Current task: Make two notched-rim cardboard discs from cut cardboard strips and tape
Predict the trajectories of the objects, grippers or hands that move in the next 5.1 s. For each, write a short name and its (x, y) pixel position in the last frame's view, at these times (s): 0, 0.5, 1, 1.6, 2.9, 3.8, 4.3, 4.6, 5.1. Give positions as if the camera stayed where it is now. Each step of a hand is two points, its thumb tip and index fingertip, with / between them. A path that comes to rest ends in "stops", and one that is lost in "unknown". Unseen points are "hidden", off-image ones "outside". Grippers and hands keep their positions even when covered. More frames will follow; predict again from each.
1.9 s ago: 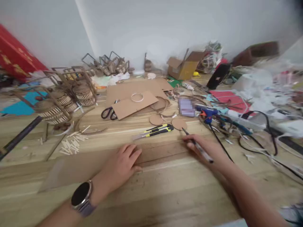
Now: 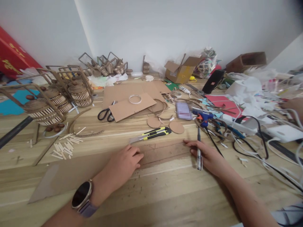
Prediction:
left hand: (137, 163)/(142, 160) (136, 163)/(141, 159) (130, 165)/(139, 160) (123, 166)/(133, 161) (120, 167)/(134, 160) (119, 168)/(133, 159) (120, 168)/(133, 158) (116, 166)/(128, 158) (114, 170)/(127, 159)

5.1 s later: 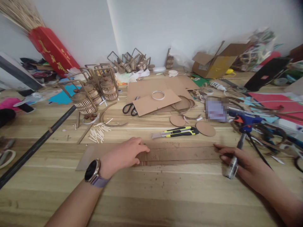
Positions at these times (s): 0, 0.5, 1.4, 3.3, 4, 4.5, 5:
black and clear pen: (237, 156) (235, 157) (235, 156) (242, 157) (262, 184) (242, 167) (231, 166)
left hand: (136, 161)/(149, 153) (135, 161)/(148, 153) (136, 161)/(148, 153) (178, 149)/(210, 154) unknown
right hand: (220, 158)/(217, 154) (221, 157)/(217, 155) (222, 156)/(218, 156) (229, 156)/(223, 155) (221, 169)/(218, 172) (223, 155)/(216, 151) (217, 156)/(209, 153)

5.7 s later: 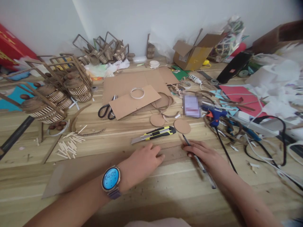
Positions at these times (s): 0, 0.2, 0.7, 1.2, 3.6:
black and clear pen: (199, 161) (199, 162) (199, 161) (200, 161) (222, 183)
left hand: (153, 160)/(162, 158) (151, 158)/(163, 157) (149, 159)/(164, 158) (148, 161)/(164, 157) (159, 153)/(185, 151)
right hand: (190, 153)/(182, 151) (191, 153)/(182, 151) (190, 154)/(182, 150) (190, 154)/(182, 151) (191, 165)/(184, 165)

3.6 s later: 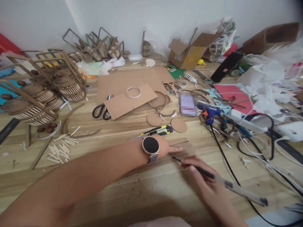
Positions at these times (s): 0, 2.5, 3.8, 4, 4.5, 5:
black and clear pen: (219, 180) (209, 170) (159, 187) (155, 186) (216, 173) (163, 181)
left hand: (157, 153)/(182, 149) (165, 154)/(179, 147) (134, 163)/(152, 161) (134, 163)/(152, 163) (132, 164)/(153, 163) (134, 164)/(154, 161)
right hand: (188, 164)/(182, 164) (195, 154)/(189, 148) (138, 177)/(134, 178) (136, 176)/(132, 178) (183, 161)/(183, 163) (142, 174)/(139, 176)

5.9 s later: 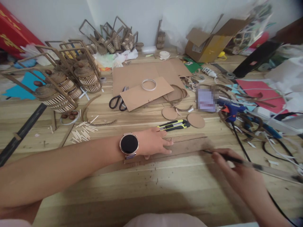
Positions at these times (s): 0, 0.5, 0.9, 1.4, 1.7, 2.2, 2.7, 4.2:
black and clear pen: (253, 166) (204, 158) (203, 154) (228, 151) (233, 155) (224, 151) (220, 153) (206, 161)
short cardboard template strip: (169, 149) (168, 149) (168, 149) (178, 151) (185, 149) (179, 145) (173, 147) (158, 156)
long wide cardboard strip: (134, 158) (134, 158) (134, 158) (134, 158) (134, 158) (142, 158) (163, 156) (184, 148)
left hand: (148, 153)/(168, 154) (147, 153)/(170, 154) (147, 153)/(170, 154) (172, 150)/(192, 151) (181, 148)/(180, 152) (129, 169)/(135, 140) (140, 166)/(139, 140) (118, 169)/(122, 162)
right hand: (213, 154)/(214, 156) (190, 153)/(189, 151) (189, 153)/(190, 148) (212, 149)/(213, 148) (216, 135)/(232, 138) (210, 145)/(214, 146) (205, 146)/(209, 146) (196, 153)/(196, 154)

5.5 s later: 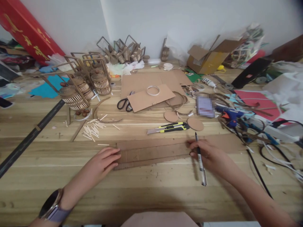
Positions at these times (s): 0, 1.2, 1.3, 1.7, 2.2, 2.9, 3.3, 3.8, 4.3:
left hand: (117, 161)/(122, 157) (116, 163)/(122, 160) (115, 163)/(122, 160) (115, 164)/(121, 160) (116, 164)/(122, 161) (116, 163)/(122, 160) (115, 161)/(120, 162) (128, 149)/(150, 153) (137, 150)/(163, 155)

